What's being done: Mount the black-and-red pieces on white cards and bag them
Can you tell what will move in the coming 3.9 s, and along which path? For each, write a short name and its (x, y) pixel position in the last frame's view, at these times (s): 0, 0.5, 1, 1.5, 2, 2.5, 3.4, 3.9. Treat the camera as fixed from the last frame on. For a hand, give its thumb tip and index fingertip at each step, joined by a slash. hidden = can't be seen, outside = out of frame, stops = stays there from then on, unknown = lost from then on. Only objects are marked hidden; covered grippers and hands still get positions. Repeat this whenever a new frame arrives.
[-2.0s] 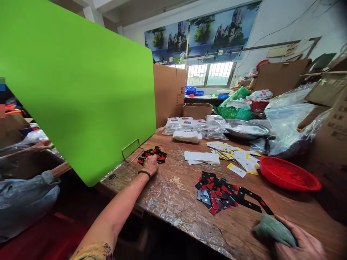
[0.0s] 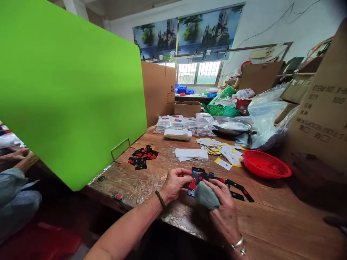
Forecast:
grey-green cloth: (207, 196) (223, 211) (241, 226) (227, 195) (235, 204) (243, 214) (242, 217) (241, 218)
left hand: (197, 178)/(194, 175) (141, 170)/(143, 168) (140, 173)/(145, 173) (192, 193)/(200, 195) (149, 158)/(152, 157) (138, 158)/(140, 157) (162, 165)/(166, 162) (145, 161)/(149, 155)

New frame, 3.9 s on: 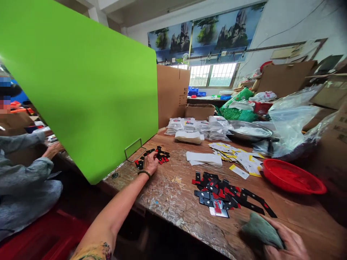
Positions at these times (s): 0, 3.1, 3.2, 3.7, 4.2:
grey-green cloth: (262, 232) (262, 231) (233, 209) (263, 215) (318, 233)
large pile of black-and-red pieces: (219, 193) (219, 193) (219, 193) (219, 193) (221, 184)
left hand: (157, 160)/(161, 154) (161, 160)/(161, 155) (179, 171)/(177, 163) (212, 177)/(208, 172) (219, 209)/(209, 173)
right hand: (268, 241)/(262, 219) (262, 233)/(255, 211) (240, 217)/(232, 196) (264, 222)/(250, 198) (254, 200)/(255, 187)

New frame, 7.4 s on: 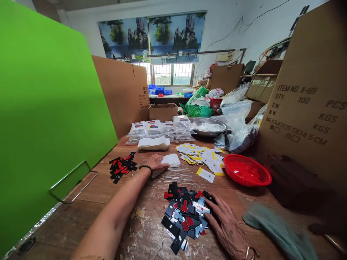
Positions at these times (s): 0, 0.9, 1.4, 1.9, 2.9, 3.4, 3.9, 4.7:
grey-green cloth: (277, 230) (277, 230) (277, 230) (277, 230) (277, 230) (277, 230) (277, 230) (264, 216)
large pile of black-and-red pieces: (186, 213) (186, 213) (186, 213) (186, 213) (186, 213) (186, 213) (186, 213) (196, 209)
stack of flat white bags: (168, 162) (167, 166) (169, 167) (164, 155) (154, 170) (158, 167) stops
left hand: (166, 164)/(163, 162) (167, 170)/(165, 162) (170, 169)/(169, 161) (171, 155)/(169, 148) (149, 167)/(147, 168) (145, 164)/(142, 160) (168, 174)/(169, 168) (200, 229)/(206, 203)
right hand: (207, 213)/(204, 200) (208, 213)/(204, 200) (208, 214)/(205, 201) (210, 198)/(209, 186) (168, 168)/(164, 164) (167, 164)/(164, 154) (204, 177)/(203, 174) (252, 214)/(250, 206)

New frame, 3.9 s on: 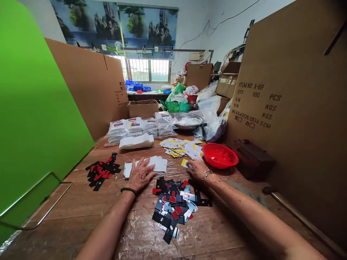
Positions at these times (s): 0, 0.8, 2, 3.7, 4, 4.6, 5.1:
grey-green cloth: (247, 192) (240, 194) (273, 204) (273, 204) (273, 204) (270, 187) (297, 206)
large pile of black-and-red pieces: (175, 204) (184, 201) (174, 186) (172, 190) stops
stack of white-and-yellow cards: hidden hidden (188, 162) (195, 167) (190, 194) (201, 220) (194, 227)
left hand: (154, 172)/(155, 166) (189, 217)/(192, 192) (184, 203)/(183, 182) (191, 174)/(191, 171) (194, 189)/(192, 184) (207, 216)/(203, 207) (207, 224)/(200, 216)
right hand: (188, 169)/(186, 167) (228, 193)/(226, 186) (188, 166)/(185, 161) (192, 172)/(187, 171) (208, 208)/(199, 195) (277, 196)/(264, 187) (212, 222)/(212, 221)

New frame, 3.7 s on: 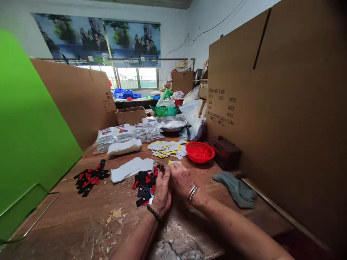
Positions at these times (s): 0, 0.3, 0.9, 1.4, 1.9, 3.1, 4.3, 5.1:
grey-green cloth: (236, 188) (236, 188) (237, 175) (253, 188) stops
stack of white-and-yellow cards: (173, 165) (169, 189) (179, 209) (172, 215) (176, 212) (188, 224) (182, 212) (180, 215)
white printed card: hidden hidden hidden (184, 210) (216, 186) (223, 194) stops
left hand: (169, 170)/(170, 168) (174, 185)/(173, 181) (183, 204)/(181, 198) (181, 210)/(178, 206) (186, 209)/(181, 206) (193, 219)/(187, 207) (183, 207)/(177, 200) (181, 210)/(176, 202)
right hand: (172, 170)/(169, 169) (183, 198)/(175, 187) (243, 182)/(234, 177) (187, 209)/(188, 209) (220, 183)/(222, 188) (188, 202)/(196, 207) (201, 189)/(200, 191) (206, 196)/(201, 191)

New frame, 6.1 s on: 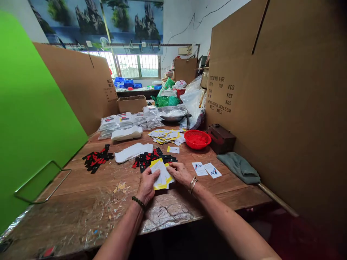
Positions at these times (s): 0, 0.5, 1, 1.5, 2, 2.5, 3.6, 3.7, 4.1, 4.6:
stack of white-and-yellow cards: (161, 174) (165, 185) (170, 186) (166, 186) (169, 191) (165, 189) (161, 191) (162, 191) (155, 192) (147, 194)
white printed card: hidden (179, 185) (183, 178) (191, 161) (187, 171) stops
white printed card: hidden hidden hidden hidden hidden hidden (173, 186) (175, 186) (176, 180) (162, 179)
left hand: (163, 170)/(159, 166) (168, 181)/(163, 176) (173, 182)/(169, 176) (168, 183)/(164, 177) (172, 188)/(169, 180) (171, 186)/(167, 179) (167, 187)/(164, 180) (167, 187)/(164, 181) (160, 187)/(156, 181) (151, 189)/(148, 183)
right hand: (168, 168)/(167, 172) (176, 179)/(181, 184) (179, 172)/(185, 178) (190, 163)/(186, 162) (178, 179)/(178, 188) (183, 173)/(187, 178) (172, 183)/(175, 188) (174, 183)/(177, 187) (176, 178)/(179, 183) (163, 180)/(161, 182)

